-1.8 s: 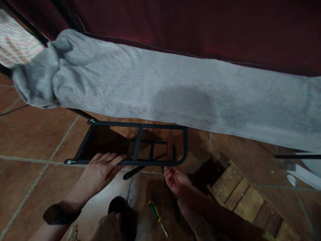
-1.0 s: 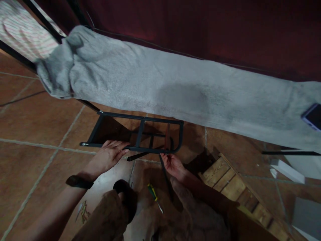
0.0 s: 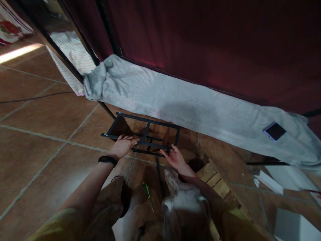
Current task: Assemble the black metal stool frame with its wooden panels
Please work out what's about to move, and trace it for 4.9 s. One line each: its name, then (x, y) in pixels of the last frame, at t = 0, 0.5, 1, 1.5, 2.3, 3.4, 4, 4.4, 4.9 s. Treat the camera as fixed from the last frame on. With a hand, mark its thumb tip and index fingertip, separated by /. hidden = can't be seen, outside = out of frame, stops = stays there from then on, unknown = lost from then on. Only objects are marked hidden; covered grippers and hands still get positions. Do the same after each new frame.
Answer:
black metal stool frame: (142, 133) (142, 133) (143, 133) (142, 133) (140, 131) (137, 130) stops
left hand: (137, 143)/(141, 140) (150, 143)/(153, 137) (165, 152)/(167, 145) (166, 151)/(169, 145) (165, 146)/(168, 143) (161, 144)/(165, 141) (160, 142)/(164, 141) stops
right hand: (171, 146)/(170, 146) (168, 145)/(166, 145) (169, 147)/(168, 145) (167, 155)/(165, 149) (165, 151)/(167, 154) (164, 148)/(165, 151) (164, 147)/(166, 150) (165, 146)/(167, 149) (166, 145)/(168, 148)

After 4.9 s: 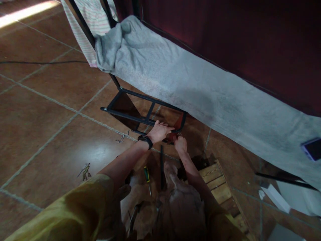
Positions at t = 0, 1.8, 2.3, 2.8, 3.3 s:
black metal stool frame: (146, 112) (156, 111) stops
reddish-brown wooden panel: (175, 129) (178, 123) stops
left hand: (171, 132)/(175, 130) (179, 133)/(182, 126) (178, 133)/(181, 128) (179, 133)/(183, 129) (177, 134)/(181, 130)

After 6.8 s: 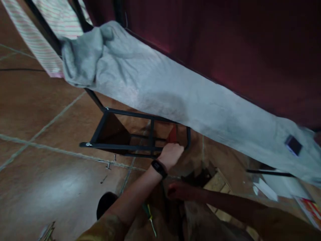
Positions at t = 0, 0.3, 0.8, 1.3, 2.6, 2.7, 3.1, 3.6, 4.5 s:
reddish-brown wooden panel: (173, 136) (178, 137) (181, 136) (178, 134) stops
silver bolt: hidden (197, 159) (187, 149) (188, 147) (183, 148) (184, 148) (181, 149) (182, 148) hidden
left hand: (181, 154)/(181, 154) (181, 156)/(182, 151) (178, 152)/(181, 152) (179, 153)/(180, 150) (180, 153)/(177, 150) (180, 153)/(177, 150) (178, 153)/(178, 150) (179, 152)/(181, 144) (177, 151)/(180, 146)
right hand: (172, 192)/(173, 193) (203, 161)/(200, 158) (192, 148)/(188, 145) (194, 148)/(190, 146) (188, 151)/(184, 149) (188, 150)/(185, 148) (184, 151)/(182, 151) (184, 149)/(183, 149) (183, 152)/(181, 152)

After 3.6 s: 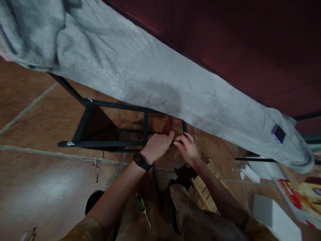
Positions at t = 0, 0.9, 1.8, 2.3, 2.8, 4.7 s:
black metal stool frame: (132, 126) (132, 127) (131, 129) (131, 129) (131, 129) (124, 127)
reddish-brown wooden panel: (167, 127) (168, 129) (165, 134) (165, 134) (165, 133) hidden
left hand: (170, 146)/(172, 138) (168, 146)/(171, 140) (171, 171)/(175, 164) (151, 169)/(155, 157) (169, 149)/(165, 136) unknown

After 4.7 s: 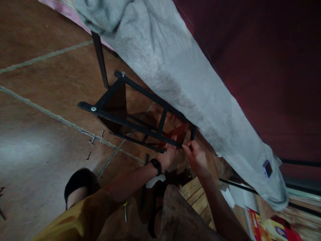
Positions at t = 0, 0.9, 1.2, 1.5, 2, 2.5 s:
right hand: (185, 147)/(186, 150) (182, 152)/(182, 148) (182, 154)/(184, 155) (184, 155)/(185, 156) (184, 155)/(187, 156) (186, 154)/(186, 153)

